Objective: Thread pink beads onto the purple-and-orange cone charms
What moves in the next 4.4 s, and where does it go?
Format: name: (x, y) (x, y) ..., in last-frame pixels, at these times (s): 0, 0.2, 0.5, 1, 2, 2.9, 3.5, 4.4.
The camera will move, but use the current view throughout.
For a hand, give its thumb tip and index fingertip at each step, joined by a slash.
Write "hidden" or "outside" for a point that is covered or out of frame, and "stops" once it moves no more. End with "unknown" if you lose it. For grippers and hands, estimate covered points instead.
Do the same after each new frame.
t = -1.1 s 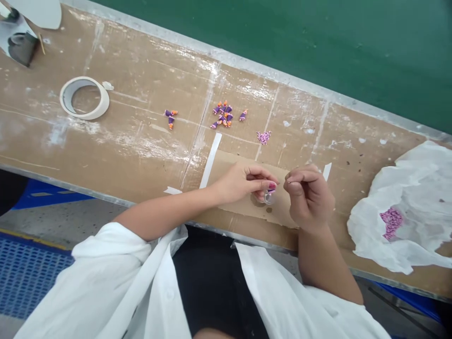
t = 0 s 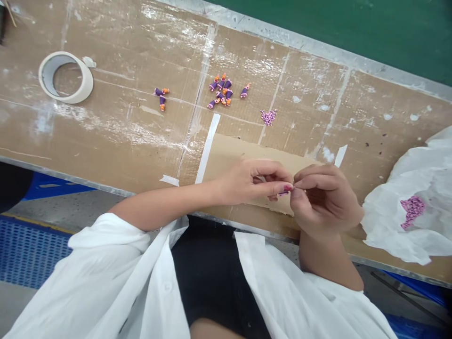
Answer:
purple-and-orange cone charm: (284, 191) (283, 187) (271, 149) (275, 165) (277, 176) hidden hidden hidden
purple-and-orange cone charm: (161, 91) (161, 91) (161, 91) (161, 91) (161, 91) hidden hidden (224, 97)
thin applicator stick: (294, 186) (297, 188) (278, 185) (294, 182) (286, 183) (306, 174) (276, 126) hidden
left hand: (306, 195)/(287, 193) (305, 185)/(286, 184) (288, 158)/(281, 141) (295, 166)/(276, 161) (296, 177)/(276, 172) (176, 89)/(177, 79) (158, 76)/(162, 79) (237, 95)/(230, 88)
right hand: (288, 184)/(295, 192) (294, 188)/(302, 196) (281, 189)/(278, 195) (292, 181)/(298, 190) (284, 179)/(286, 190) (297, 173)/(304, 176) (278, 136)/(272, 132) (268, 124)/(262, 129)

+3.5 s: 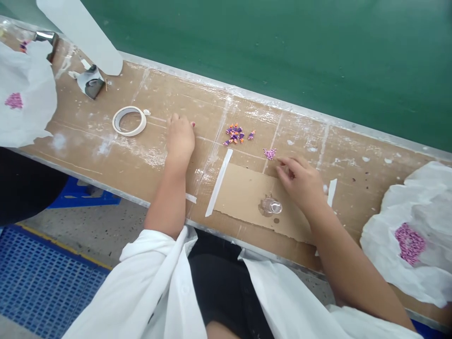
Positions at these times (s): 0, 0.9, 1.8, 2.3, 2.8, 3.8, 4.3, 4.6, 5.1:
purple-and-orange cone charm: hidden (238, 140) (283, 194) (285, 192) (290, 196) (274, 188) (280, 198) stops
thin applicator stick: (278, 160) hidden (289, 194) (289, 198) (290, 200) (292, 205) (289, 203) stops
left hand: (193, 123)/(195, 124) (248, 140)/(244, 135) (293, 196)/(283, 196) (291, 202)/(283, 203) (292, 208)/(287, 206) (289, 191)/(273, 188) (291, 201)/(279, 195) stops
right hand: (279, 168)/(274, 165) (271, 158)/(267, 162) (287, 196)/(288, 196) (285, 200)/(290, 201) (292, 204)/(297, 210) (291, 203)/(294, 211) (288, 202)/(291, 209) (287, 201)/(288, 209) (285, 202)/(286, 209)

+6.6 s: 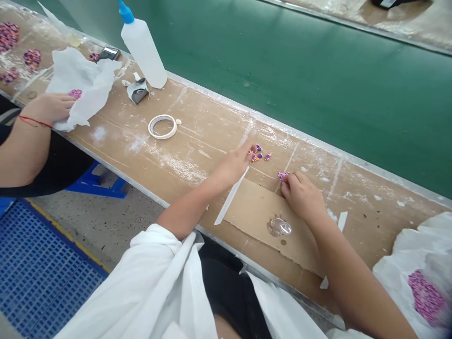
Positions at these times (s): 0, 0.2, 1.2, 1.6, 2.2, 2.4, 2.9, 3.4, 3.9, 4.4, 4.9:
purple-and-orange cone charm: (251, 153) (267, 174) hidden hidden (285, 199) (285, 196) (283, 196) (292, 209) (291, 212) (290, 216) (296, 214)
thin applicator stick: hidden hidden hidden hidden hidden (298, 228) (292, 227) (300, 215) (298, 218) (296, 220) (324, 218)
left hand: (251, 155)/(257, 153) (268, 173)/(270, 175) unknown

